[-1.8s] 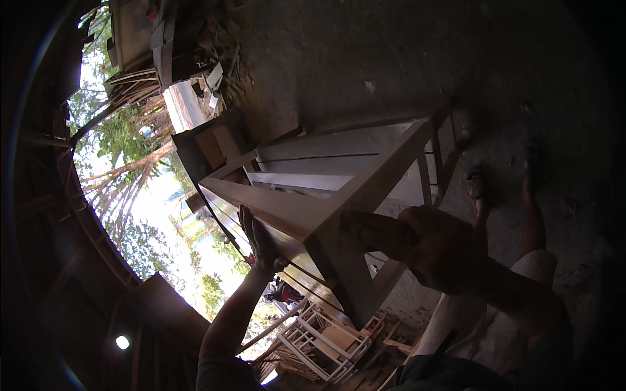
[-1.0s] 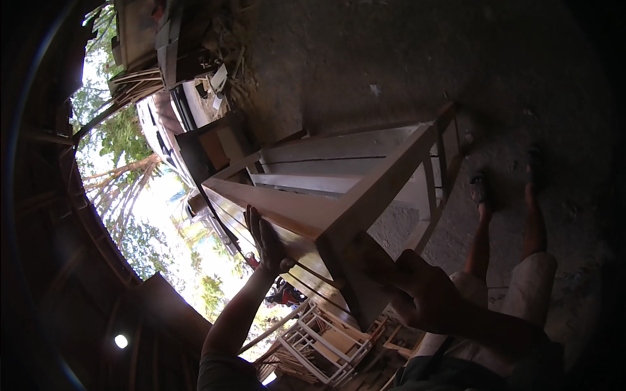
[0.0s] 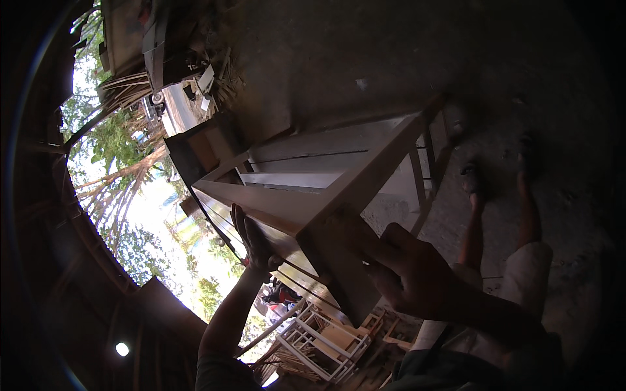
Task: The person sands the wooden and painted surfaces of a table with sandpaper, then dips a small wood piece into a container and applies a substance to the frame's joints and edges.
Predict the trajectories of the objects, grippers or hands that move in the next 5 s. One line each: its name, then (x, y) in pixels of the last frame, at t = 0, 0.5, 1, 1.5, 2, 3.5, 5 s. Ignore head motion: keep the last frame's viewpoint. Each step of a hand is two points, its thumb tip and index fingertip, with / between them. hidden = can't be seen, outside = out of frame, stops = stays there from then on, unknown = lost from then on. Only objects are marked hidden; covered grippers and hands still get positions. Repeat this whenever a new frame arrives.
small wooden-handled paintbrush: (368, 244) (392, 199) (436, 147) (456, 196) (427, 231) (462, 240) (399, 290)
left hand: (276, 254)/(243, 218) (276, 258)/(242, 216) (263, 247)/(233, 209) (263, 254)/(233, 208) (274, 261)/(236, 214) (270, 256)/(238, 213) (251, 247)/(262, 215)
right hand: (375, 277)/(352, 237) (414, 208)/(384, 185) (444, 157)/(423, 145) (450, 197)/(444, 179) (419, 220)/(418, 210) (459, 251)/(455, 234) (402, 299)/(396, 281)

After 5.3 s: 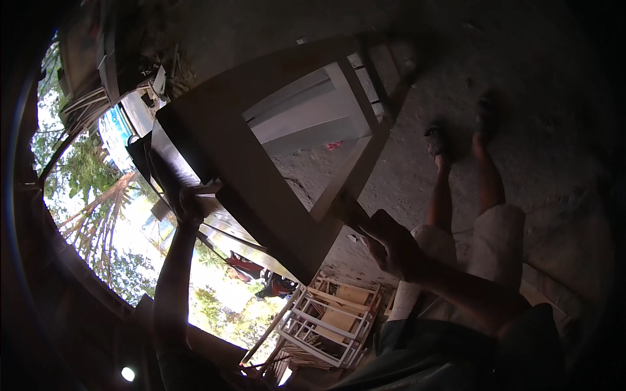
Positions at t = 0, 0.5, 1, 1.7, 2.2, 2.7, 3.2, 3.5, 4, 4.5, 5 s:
small wooden-handled paintbrush: (364, 222) (379, 215) (397, 205) (360, 275) (371, 270) (332, 315) (386, 241) (392, 273) (435, 155) (409, 140) (423, 145)
left hand: (187, 200)/(198, 169) (188, 196)/(196, 168) (186, 187)/(193, 162) (190, 176)/(200, 161) (198, 169)/(213, 170) (199, 163)/(213, 156) (189, 176)/(162, 145) (185, 184)/(159, 147) (220, 193)/(203, 171) (203, 205)/(196, 188) (209, 211)/(199, 191)
right hand: (368, 239)/(351, 214) (382, 228)/(373, 205) (385, 205)/(379, 174) (353, 297)/(349, 263) (363, 291)/(361, 256) (322, 332)/(320, 291) (367, 232)/(363, 202) (381, 273)/(362, 244) (423, 142)/(416, 140) (390, 124)/(391, 131) (409, 138)/(406, 143)

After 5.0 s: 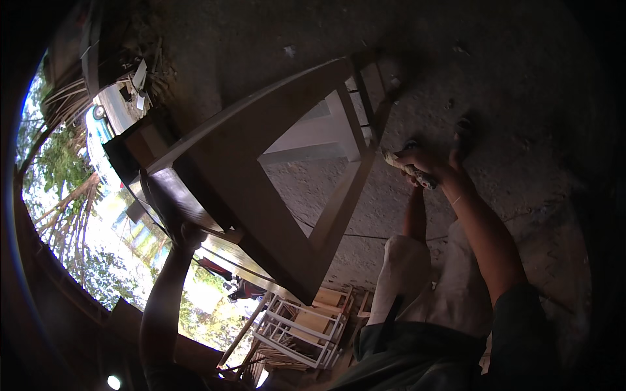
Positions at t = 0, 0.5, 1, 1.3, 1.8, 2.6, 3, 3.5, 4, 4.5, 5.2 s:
small wooden-handled paintbrush: (407, 167) (408, 164) (408, 148) (424, 163) (402, 160) (454, 276) (432, 319) (446, 335) (392, 309) (290, 283) (255, 243)
left hand: (197, 226)/(185, 206) (195, 225)/(180, 202) (190, 218)/(176, 191) (185, 214)/(169, 184) (186, 205)/(167, 170) (208, 208)/(169, 185) (278, 262)/(237, 249) (244, 223)/(219, 219) (382, 274)/(383, 269) (289, 272)/(293, 262) (326, 264)/(337, 262)
right hand: (394, 161)/(390, 165) (394, 157)/(392, 161) (398, 151)/(397, 150) (409, 161)/(398, 151) (403, 165)/(392, 151) (447, 282)/(459, 262) (425, 321)/(433, 308) (440, 337)/(444, 327) (386, 311)/(386, 295) (289, 289)/(283, 271) (254, 248)/(253, 233)

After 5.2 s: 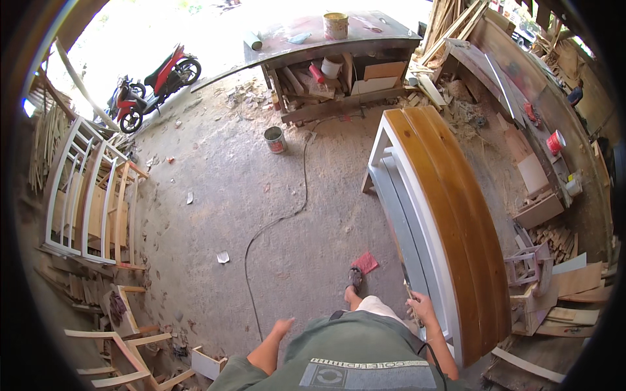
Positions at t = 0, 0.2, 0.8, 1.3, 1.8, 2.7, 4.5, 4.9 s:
small wooden-handled paintbrush: (413, 302) (409, 262) (386, 232) (373, 221) (380, 193) (348, 135) (376, 131) (359, 124)
left hand: (295, 318)/(290, 324) (308, 261)/(307, 263) (268, 275)/(264, 277) (315, 145)/(309, 143) (390, 136)/(404, 124) (402, 139)/(424, 147) (404, 145)/(423, 156) (403, 146)/(422, 156)
right hand: (410, 302)/(409, 293) (406, 264)/(405, 255) (381, 229)/(385, 225) (368, 218)/(375, 215) (377, 189)/(379, 191) (350, 133)/(352, 136) (374, 125)/(383, 130) (360, 121)/(369, 125)

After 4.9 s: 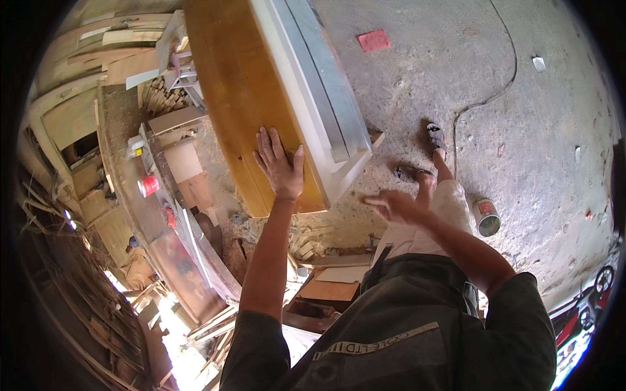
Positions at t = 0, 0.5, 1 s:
small wooden-handled paintbrush: (379, 202) (372, 181) (411, 168)
left hand: (303, 146)/(272, 127) (307, 142)/(274, 124) (341, 186)/(300, 169)
right hand: (376, 208)/(361, 199) (386, 182)/(367, 180) (412, 177)/(400, 163)

